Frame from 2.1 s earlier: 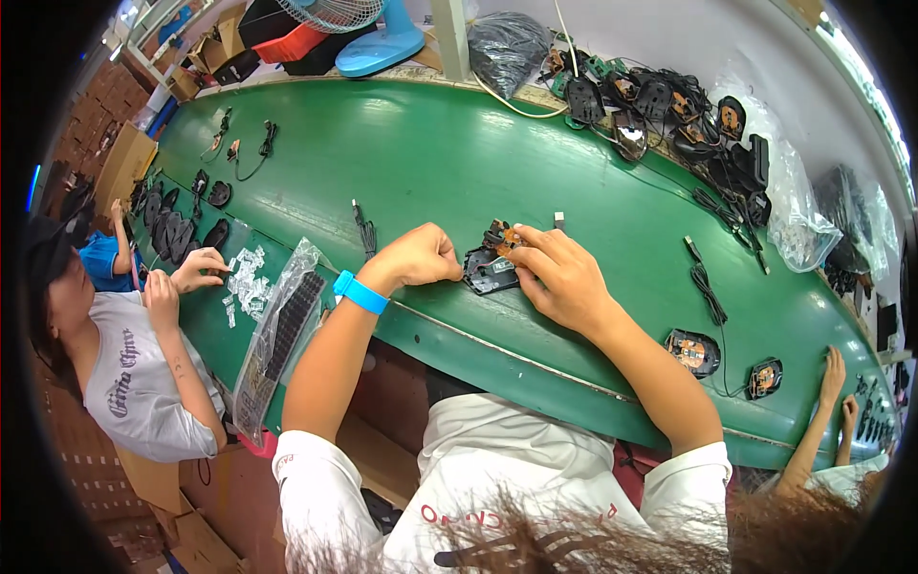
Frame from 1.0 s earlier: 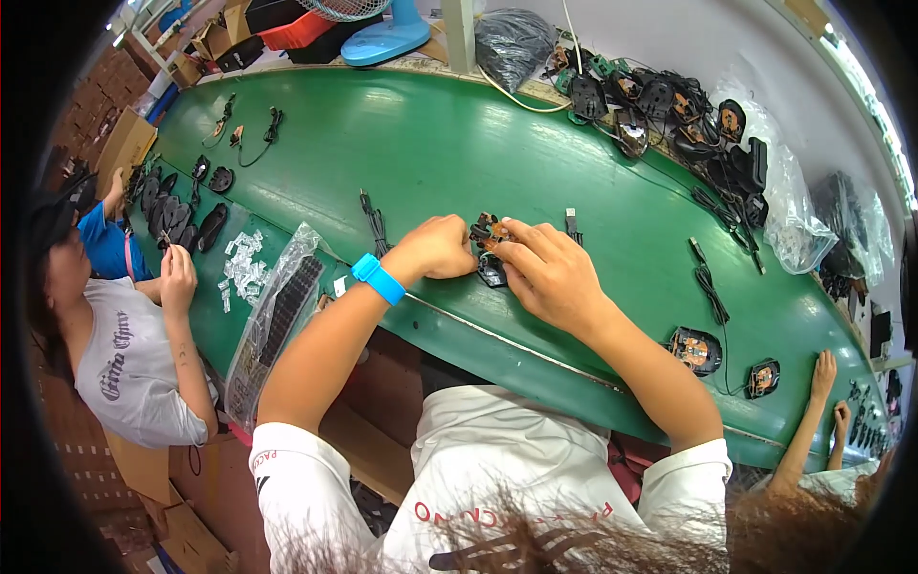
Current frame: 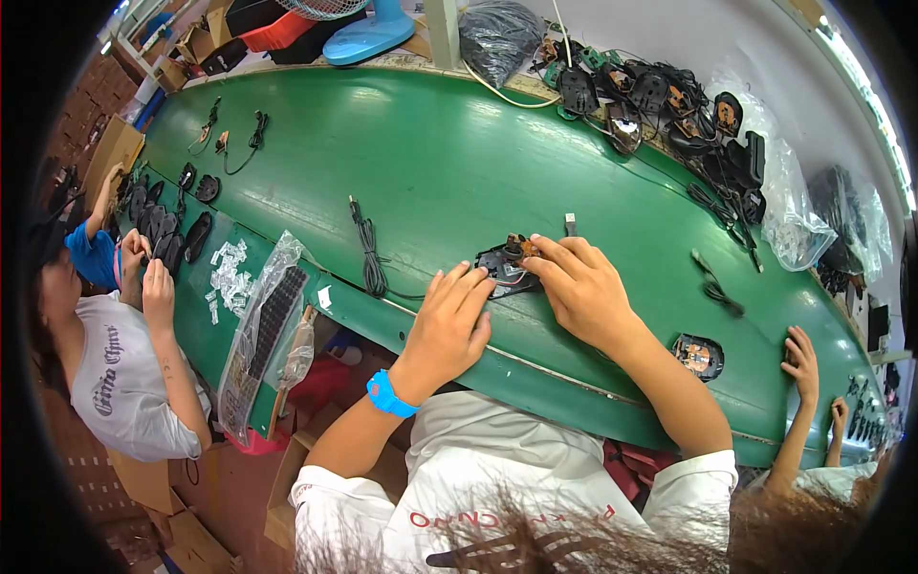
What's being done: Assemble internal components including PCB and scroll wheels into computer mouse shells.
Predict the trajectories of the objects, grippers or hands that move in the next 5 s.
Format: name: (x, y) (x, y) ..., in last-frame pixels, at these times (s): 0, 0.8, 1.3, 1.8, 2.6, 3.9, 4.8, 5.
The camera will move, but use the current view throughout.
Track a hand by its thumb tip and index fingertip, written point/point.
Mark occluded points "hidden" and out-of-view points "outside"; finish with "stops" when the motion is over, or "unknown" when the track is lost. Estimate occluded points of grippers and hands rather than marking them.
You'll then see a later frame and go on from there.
black mouse bottom shell: (508, 267) (514, 274) (519, 278) (522, 282) (535, 289) (555, 287) (554, 290) (565, 290)
orange mouse circuit board with USB cable: (521, 251) (515, 268) (519, 276) (522, 280) (532, 288) (552, 287) (556, 290) (564, 291)
left hand: (484, 319)/(493, 283) (495, 326)/(505, 287) (495, 332)/(512, 296) (493, 339)/(512, 310) (493, 344)/(514, 326) (517, 320)/(551, 295) (525, 321)/(553, 300) (526, 321)/(563, 300)
right hand: (548, 282)/(530, 261) (549, 290)/(522, 271) (566, 292)/(523, 279) (558, 300)/(529, 284) (566, 304)/(549, 291) (590, 321)/(569, 298) (591, 307)/(574, 290) (601, 325)/(583, 305)

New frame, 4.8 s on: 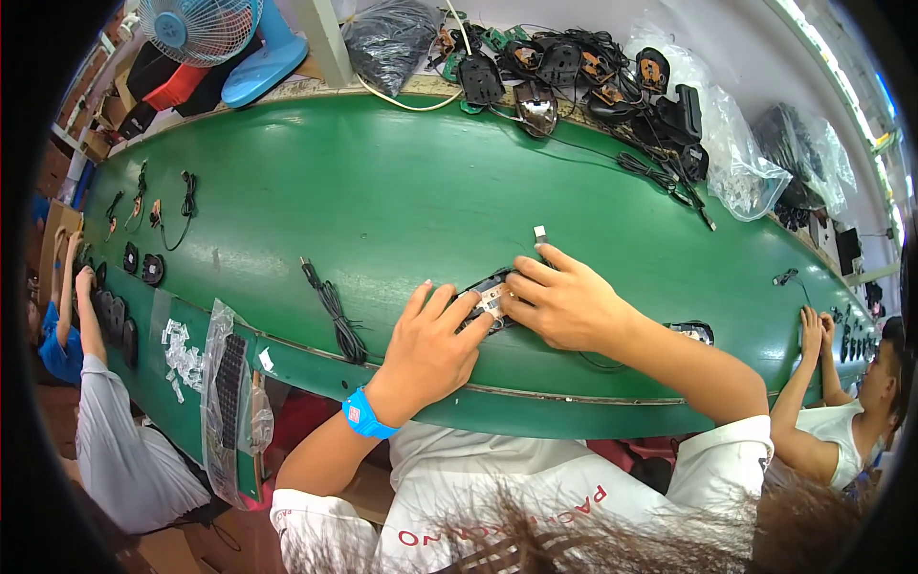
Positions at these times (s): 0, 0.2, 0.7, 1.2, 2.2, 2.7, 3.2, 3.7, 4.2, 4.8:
black mouse bottom shell: (489, 301) (500, 299) (500, 301) (503, 301) (519, 302) (517, 304) (525, 304) (524, 308) (529, 286) (530, 288)
orange mouse circuit board with USB cable: (491, 301) (499, 300) (499, 301) (501, 300) (517, 306) (519, 306) (526, 308) (524, 311) (519, 285) (522, 287)
left hand: (466, 340)/(490, 313) (466, 339)/(499, 311) (474, 346)/(505, 314) (478, 349)/(504, 319) (487, 348)/(512, 319) (492, 355)/(517, 326) (507, 346)/(521, 323) (511, 347)/(523, 326) (490, 316)/(514, 293) (430, 352)/(438, 308)
right hand: (532, 310)/(510, 297) (548, 326)/(523, 310) (546, 327)/(518, 311) (546, 321)/(522, 304) (564, 332)/(537, 314) (560, 332)/(540, 314) (569, 329)/(542, 313) (557, 337)/(536, 322) (614, 338)/(605, 320) (604, 338)/(591, 317)

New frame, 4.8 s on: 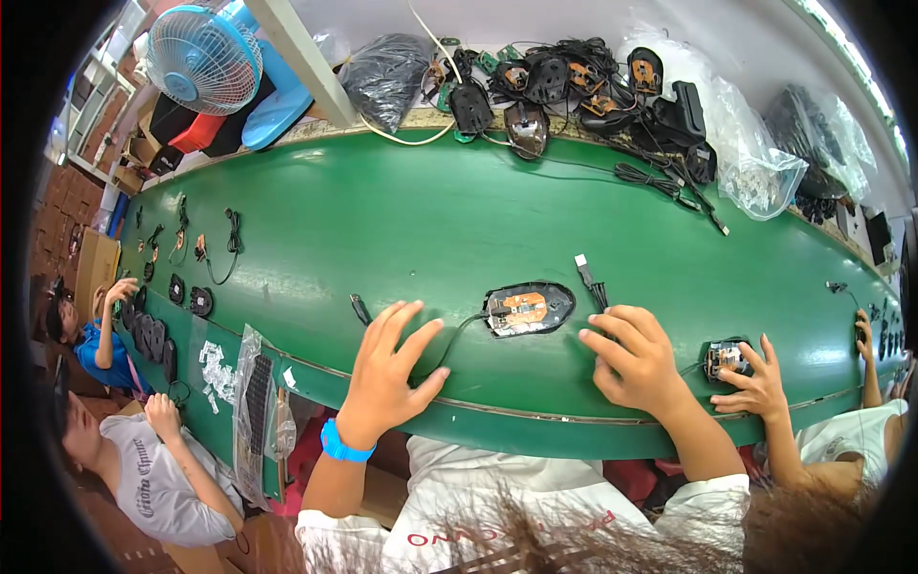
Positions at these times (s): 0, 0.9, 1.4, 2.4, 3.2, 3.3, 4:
black mouse bottom shell: (528, 309) (530, 311) (536, 310) (544, 312) (546, 311) (551, 311) (575, 303)
orange mouse circuit board with USB cable: (519, 309) (523, 311) (528, 312) (537, 313) (539, 313) (543, 314) (566, 306)
left hand: (436, 371)/(439, 331) (481, 325)/(477, 316) (488, 324)/(483, 317) (503, 318)/(488, 323) (447, 353)/(454, 340) (448, 347)/(455, 335) (434, 352)/(421, 319)
right hand: (606, 355)/(588, 335) (552, 348)/(537, 321) (554, 350)/(540, 322) (561, 350)/(549, 323) (561, 351)/(546, 317) (569, 352)/(554, 317) (593, 347)/(580, 311)

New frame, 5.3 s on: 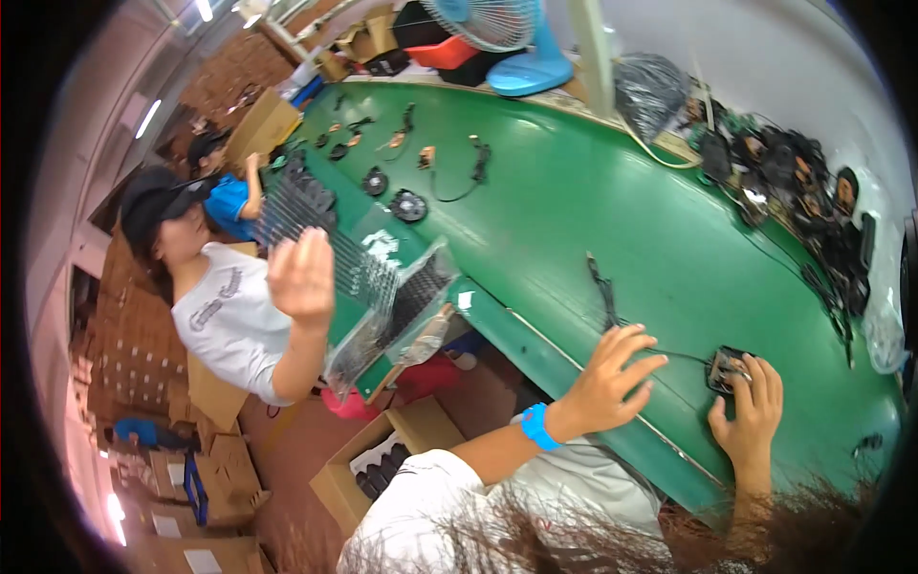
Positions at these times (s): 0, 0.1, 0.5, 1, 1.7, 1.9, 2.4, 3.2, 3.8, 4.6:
black mouse bottom shell: (734, 373) (734, 373) (729, 368) (738, 374) (734, 373) (739, 382) (744, 386) (746, 384) (745, 382) (771, 401)
orange mouse circuit board with USB cable: (730, 373) (729, 372) (727, 368) (735, 374) (732, 374) (737, 379) (740, 384) (746, 384) (744, 381) (769, 401)
left hand: (645, 383)/(661, 359) (646, 381)/(659, 358) (628, 374)/(642, 352) (704, 402)/(730, 380) (703, 399)/(728, 384) (712, 409)/(737, 389) (719, 406)/(741, 389) (711, 408)/(735, 394) (714, 413)/(739, 396) (654, 228)/(662, 217)
right hand: (725, 402)/(737, 379) (727, 402)/(738, 380) (743, 391)/(748, 388) (751, 409)/(755, 398) (737, 418)/(741, 392) (744, 421)/(747, 394) (750, 414)/(755, 389) (767, 405)/(768, 385) (753, 401)/(759, 390) (813, 386)/(814, 385)

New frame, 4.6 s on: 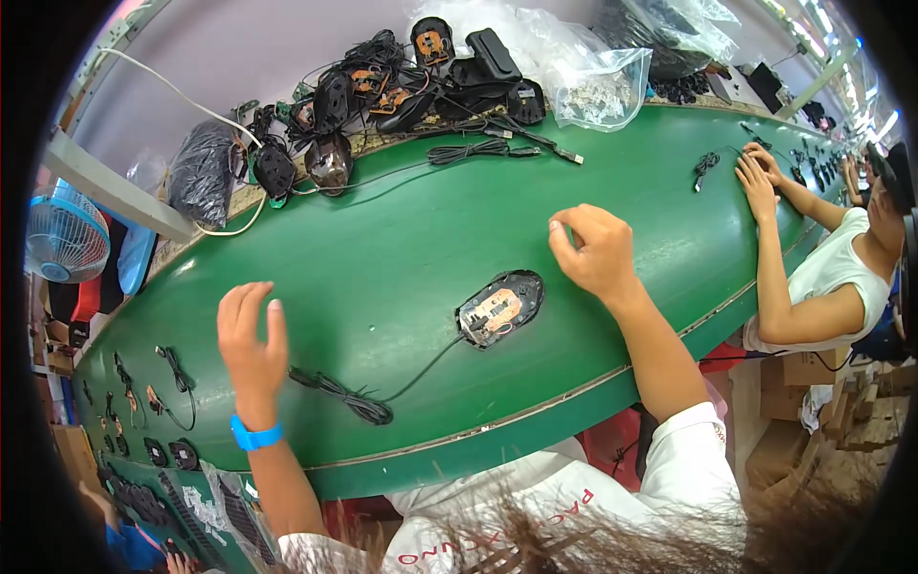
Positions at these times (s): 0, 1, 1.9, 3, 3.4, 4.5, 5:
left hand: (270, 307)/(266, 290) (269, 306)/(256, 279) (267, 302)/(255, 277) (268, 300)/(261, 272) (292, 297)/(280, 272) (273, 420)/(259, 402) (327, 144)/(302, 115)
right hand: (556, 229)/(557, 227) (599, 205)/(615, 178) (727, 236)/(769, 231) (592, 280)/(594, 229) (566, 228)/(571, 183) (472, 89)/(476, 81) (432, 138)/(423, 111)

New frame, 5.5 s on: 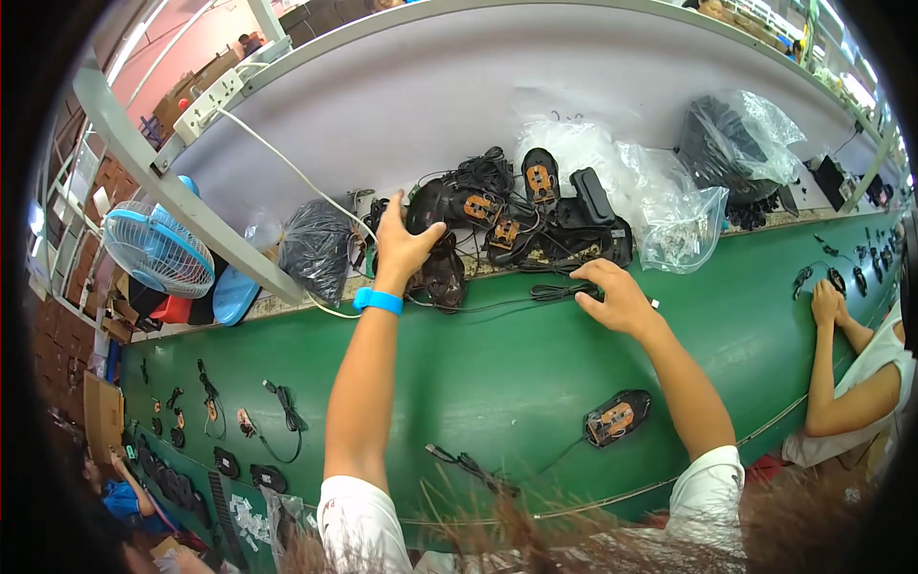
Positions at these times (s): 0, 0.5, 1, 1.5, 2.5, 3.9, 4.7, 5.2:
black mouse shell with plain underside: (427, 208) (383, 248) (387, 245) stops
wired black mouse base with orange board: (476, 207) (476, 207) (475, 202) (433, 30) (547, 353) (560, 383) (575, 372) (575, 376)
left hand: (438, 229)/(399, 196) (394, 267)/(359, 232) (387, 271)/(354, 241) (496, 284)/(457, 232) (402, 407)/(398, 401) (518, 388)/(523, 368) (559, 384)/(572, 363) (562, 381)/(569, 365)
right hand: (580, 298)/(576, 275) (530, 244)/(533, 220) (487, 219)/(499, 189) (410, 95)/(485, 45) (552, 369)/(590, 320) (661, 243)/(660, 236) (624, 361)/(604, 353) (612, 385)/(583, 375)

